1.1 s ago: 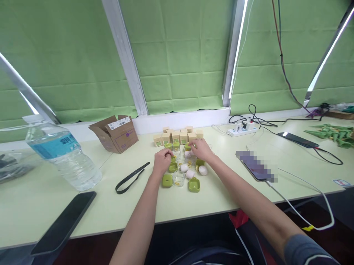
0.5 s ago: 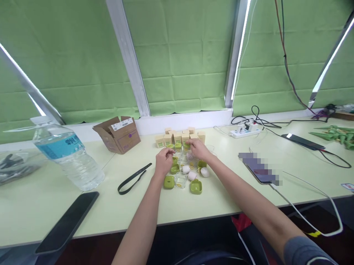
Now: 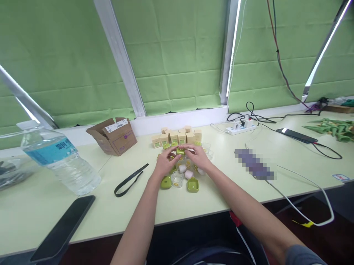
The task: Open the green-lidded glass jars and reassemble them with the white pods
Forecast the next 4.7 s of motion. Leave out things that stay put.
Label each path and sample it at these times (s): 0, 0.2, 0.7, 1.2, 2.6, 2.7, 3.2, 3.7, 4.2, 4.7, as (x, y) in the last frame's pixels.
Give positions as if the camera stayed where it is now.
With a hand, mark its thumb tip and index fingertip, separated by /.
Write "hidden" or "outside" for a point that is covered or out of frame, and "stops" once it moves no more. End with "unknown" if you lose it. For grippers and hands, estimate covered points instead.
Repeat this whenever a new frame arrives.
green jar lid: (180, 152) (179, 153) (177, 150) (178, 153) (169, 149) (169, 149) (170, 149) (172, 150) stops
clear glass jar: (180, 156) (181, 156) (181, 153) (183, 153) (198, 145) (199, 144) (208, 154) (212, 166) (211, 164) (214, 160)
left hand: (181, 156)/(179, 146) (182, 157)/(180, 148) (178, 154)/(176, 148) (176, 152)/(174, 154) (165, 146)/(164, 150) (165, 146)/(165, 150) (166, 147)/(165, 151) (167, 147)/(166, 151) (169, 148)/(168, 152) (171, 148)/(170, 151)
right hand: (186, 151)/(179, 149) (185, 153)/(178, 149) (179, 162)/(178, 145) (181, 159)/(179, 146) (192, 146)/(194, 136) (195, 145)/(197, 135) (206, 157)/(208, 152) (213, 171)/(213, 165) (212, 162)/(212, 157) (173, 153)/(174, 148)

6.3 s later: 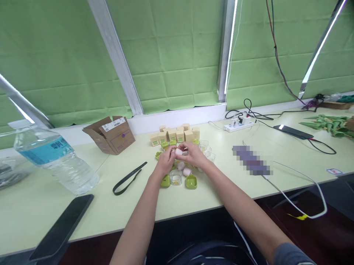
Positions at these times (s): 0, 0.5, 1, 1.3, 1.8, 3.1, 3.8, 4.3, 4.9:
green jar lid: (174, 154) (174, 154) (175, 154) (172, 151) hidden (169, 148) (169, 148) (175, 148) (175, 149)
white pod: (179, 152) (179, 151) (179, 150) (182, 145) (183, 145) (179, 147) (177, 148) hidden hidden
left hand: (175, 151)/(178, 148) (174, 149)/(178, 148) (174, 149)/(178, 146) (171, 147)/(174, 144) (168, 146)/(171, 143) (171, 148)/(173, 146) (172, 148)/(173, 145) (178, 152)/(173, 145) (177, 153)/(172, 151)
right hand: (175, 156)/(178, 151) (176, 154)/(178, 150) (178, 151)/(178, 148) (180, 147)/(181, 144) (182, 148)/(182, 141) (182, 148)/(178, 144) (180, 150)/(175, 146) (179, 146)/(173, 142) (178, 153)/(178, 154)

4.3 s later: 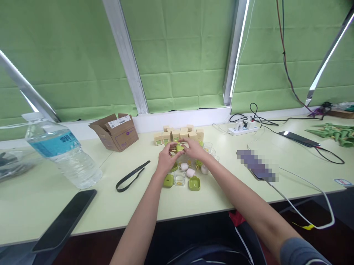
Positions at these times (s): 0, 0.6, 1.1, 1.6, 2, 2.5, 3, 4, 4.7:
left hand: (182, 152)/(178, 145) (182, 153)/(177, 150) (182, 152)/(182, 147) (182, 151)/(181, 145) (181, 151)/(182, 149) (182, 153)/(183, 151) (182, 153)/(183, 147) stops
right hand: (183, 146)/(178, 142) (182, 153)/(183, 154) (186, 148)/(184, 149) (186, 148)/(184, 147) (185, 150)/(182, 150) (184, 152)/(183, 152) (185, 151)/(185, 151) stops

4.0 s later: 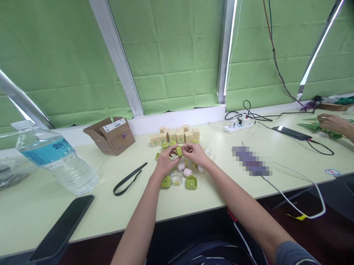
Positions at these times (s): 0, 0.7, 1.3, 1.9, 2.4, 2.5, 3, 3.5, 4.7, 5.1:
green jar lid: (179, 151) (178, 150) (167, 146) (167, 145) (168, 145) (168, 145) (164, 149) (156, 144) (162, 170) (162, 170)
left hand: (179, 158)/(180, 147) (179, 156)/(178, 145) (171, 150)/(165, 142) (171, 150)/(166, 142) (171, 150)/(166, 143) (171, 150)/(166, 143) (168, 154)/(163, 144) (160, 149)/(156, 140) (171, 151)/(169, 152) (166, 153)/(166, 157)
right hand: (182, 152)/(181, 152) (183, 150)/(183, 150) (185, 146)/(186, 147) (183, 148)/(185, 149) (182, 150)/(182, 154) (182, 150)/(182, 154) (184, 147)/(183, 153) (184, 147)/(185, 153) (191, 141)/(188, 145) (193, 141)/(190, 140)

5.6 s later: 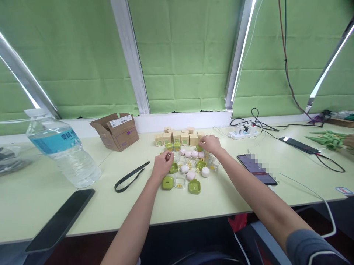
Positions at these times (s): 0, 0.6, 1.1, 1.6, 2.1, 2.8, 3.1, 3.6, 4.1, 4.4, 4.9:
green jar lid: (200, 146) (191, 145) (182, 156) (177, 151) (181, 155) stops
clear glass jar: (200, 149) (191, 149) (182, 159) (179, 156) (183, 158) (185, 159) stops
left hand: (174, 155)/(173, 159) (174, 153)/(174, 154) (185, 160)/(183, 149) (180, 155)/(177, 150) (182, 157)/(179, 154) (179, 155)/(178, 159) stops
right hand: (200, 143)/(202, 144) (192, 141)/(191, 143) (182, 151)/(182, 153) (184, 158)/(181, 149) (180, 164)/(177, 148) stops

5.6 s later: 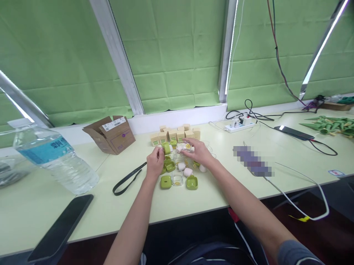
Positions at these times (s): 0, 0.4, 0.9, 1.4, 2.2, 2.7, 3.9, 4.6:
clear glass jar: (187, 147) (188, 147) (189, 149) (187, 156) (188, 164) (192, 165) (196, 175) (198, 180)
right hand: (182, 151)/(181, 140) (182, 151)/(182, 140) (183, 154)/(185, 150) (185, 159)/(184, 155) (190, 168)/(190, 168) (192, 171)/(194, 170) (195, 178)/(194, 175) (189, 170)/(190, 167)

